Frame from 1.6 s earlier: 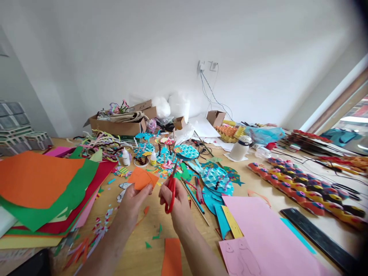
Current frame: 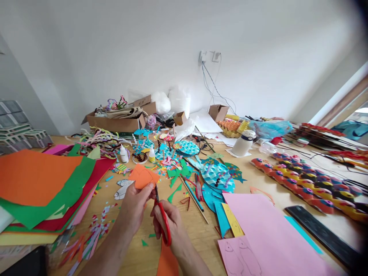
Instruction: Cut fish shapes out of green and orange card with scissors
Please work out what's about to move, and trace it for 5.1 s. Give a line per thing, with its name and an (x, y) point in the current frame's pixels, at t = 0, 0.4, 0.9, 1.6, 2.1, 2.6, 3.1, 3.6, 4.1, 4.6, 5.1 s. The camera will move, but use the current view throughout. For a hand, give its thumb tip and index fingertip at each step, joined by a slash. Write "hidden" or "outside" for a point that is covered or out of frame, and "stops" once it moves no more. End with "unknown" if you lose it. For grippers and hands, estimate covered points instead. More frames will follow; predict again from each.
left hand: (155, 184)/(153, 184) (156, 184)/(153, 184) (157, 184)/(155, 183) (157, 184)/(155, 184) (155, 185)/(154, 187) (156, 186)/(154, 188) (156, 186)/(154, 188) (155, 186)/(154, 188) (153, 187)/(151, 190) stops

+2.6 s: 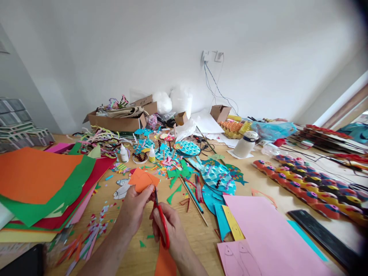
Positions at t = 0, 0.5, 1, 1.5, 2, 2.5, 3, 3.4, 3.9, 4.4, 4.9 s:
left hand: (155, 187)/(153, 189) (155, 187)/(153, 189) (154, 187)/(153, 189) (152, 188)/(150, 190) (151, 187)/(150, 191) (150, 188)/(147, 191) (150, 188)/(148, 192) (150, 188)/(150, 193) (150, 188)/(146, 193) stops

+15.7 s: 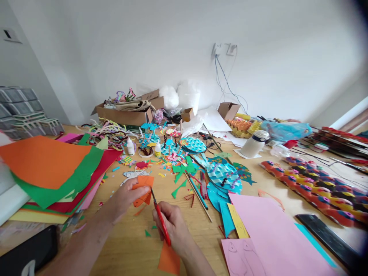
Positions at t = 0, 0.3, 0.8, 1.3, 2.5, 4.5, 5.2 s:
orange card fish cutout: (144, 189) (142, 189) (142, 190) (143, 188) (151, 178) (150, 180) (149, 180)
left hand: (152, 187)/(154, 185) (151, 186)/(154, 184) (150, 188)/(152, 187) (151, 187)/(153, 185) (156, 179)/(155, 178) (153, 183)/(153, 185) (152, 183)/(151, 186)
right hand: (151, 210)/(160, 225) (151, 210)/(159, 225) (151, 211)/(159, 225) (152, 210)/(160, 224) (157, 202)/(158, 217) (154, 205)/(158, 220) (154, 206)/(160, 221)

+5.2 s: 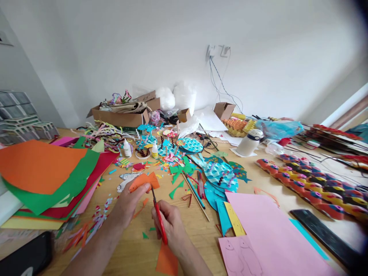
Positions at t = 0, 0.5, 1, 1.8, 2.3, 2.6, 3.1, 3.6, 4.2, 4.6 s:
orange card fish cutout: (145, 182) (144, 183) (143, 183) (139, 191) (145, 190) (153, 193) (152, 191) (160, 188) stops
left hand: (148, 184)/(148, 188) (148, 185)/(149, 187) (148, 186)/(149, 189) (144, 182)/(142, 187) (149, 179)/(147, 182) (154, 184)/(152, 188) (153, 185)/(153, 185) (158, 186)/(155, 191) (156, 184)/(151, 193) (157, 184)/(154, 191)
right hand: (150, 207)/(157, 222) (151, 209)/(158, 223) (152, 210)/(157, 223) (149, 214)/(157, 226) (149, 208)/(153, 222) (155, 204)/(154, 220) (158, 206)/(152, 221) stops

